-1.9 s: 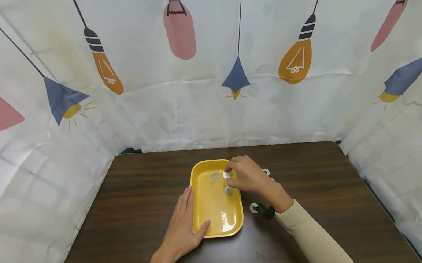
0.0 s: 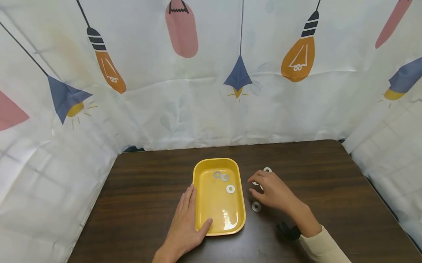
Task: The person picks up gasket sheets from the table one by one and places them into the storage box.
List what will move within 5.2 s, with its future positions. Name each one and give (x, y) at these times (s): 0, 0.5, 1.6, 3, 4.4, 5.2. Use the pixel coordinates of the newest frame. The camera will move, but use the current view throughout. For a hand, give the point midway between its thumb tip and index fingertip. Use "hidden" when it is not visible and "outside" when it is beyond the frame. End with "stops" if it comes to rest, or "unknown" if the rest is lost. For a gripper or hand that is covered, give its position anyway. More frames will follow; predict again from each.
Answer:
silver ring gasket: (256, 207) (256, 207) (256, 207) (256, 207) (257, 206) (256, 197)
right hand: (244, 190) (245, 200) (249, 209) (251, 210) (251, 210) (250, 201)

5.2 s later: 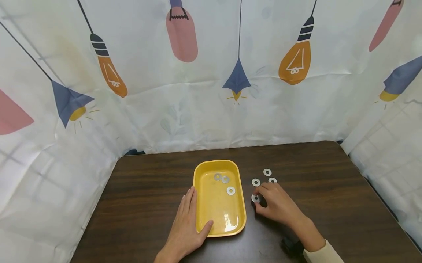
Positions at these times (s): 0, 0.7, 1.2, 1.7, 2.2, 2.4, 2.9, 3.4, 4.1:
silver ring gasket: (256, 198) (253, 191) (249, 187) (243, 188) (237, 187) (235, 187) (232, 188) (227, 185) (222, 180)
right hand: (250, 202) (248, 195) (244, 190) (238, 191) (230, 189) (229, 190) (226, 189) (221, 187) (217, 184)

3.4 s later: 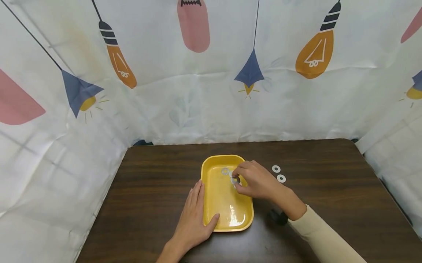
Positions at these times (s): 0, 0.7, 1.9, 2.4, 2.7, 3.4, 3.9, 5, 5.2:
silver ring gasket: (235, 181) (231, 177) (228, 187) stops
right hand: (229, 183) (226, 180) (237, 176) (251, 177) (256, 179) (265, 188) (266, 189) (269, 192) (269, 191)

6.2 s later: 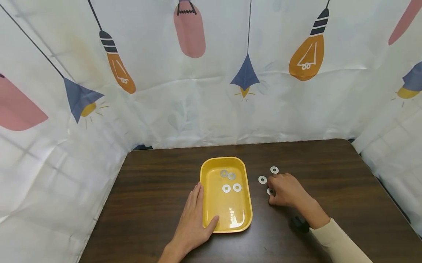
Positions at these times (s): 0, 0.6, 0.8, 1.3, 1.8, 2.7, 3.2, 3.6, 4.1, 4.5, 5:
silver ring gasket: (270, 191) (272, 192) (271, 193) (269, 192) (267, 191) (261, 186) (256, 184) (250, 183) (247, 182) (243, 183) (240, 183)
right hand: (269, 195) (267, 196) (267, 197) (264, 195) (261, 193) (255, 189) (251, 187) (244, 187) (240, 187) (237, 187) (234, 188)

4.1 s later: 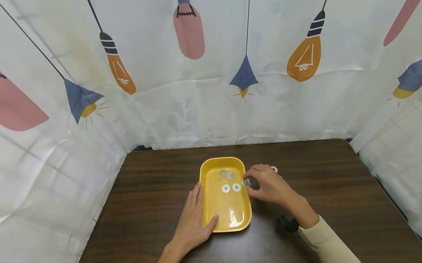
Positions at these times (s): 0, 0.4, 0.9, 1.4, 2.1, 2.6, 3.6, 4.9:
silver ring gasket: (247, 182) (243, 182) (240, 183) (238, 185) (234, 187) (233, 189) (232, 200) (232, 200)
right hand: (240, 186) (236, 186) (233, 187) (232, 188) (228, 190) (227, 193) (240, 187) (251, 186)

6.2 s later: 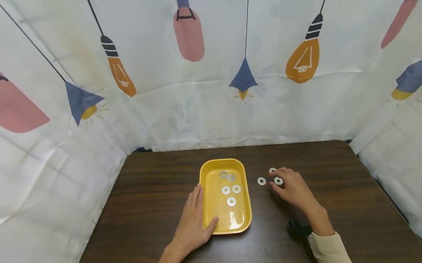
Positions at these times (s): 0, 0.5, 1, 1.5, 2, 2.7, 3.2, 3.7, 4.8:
right hand: (266, 182) (272, 180) (272, 185) stops

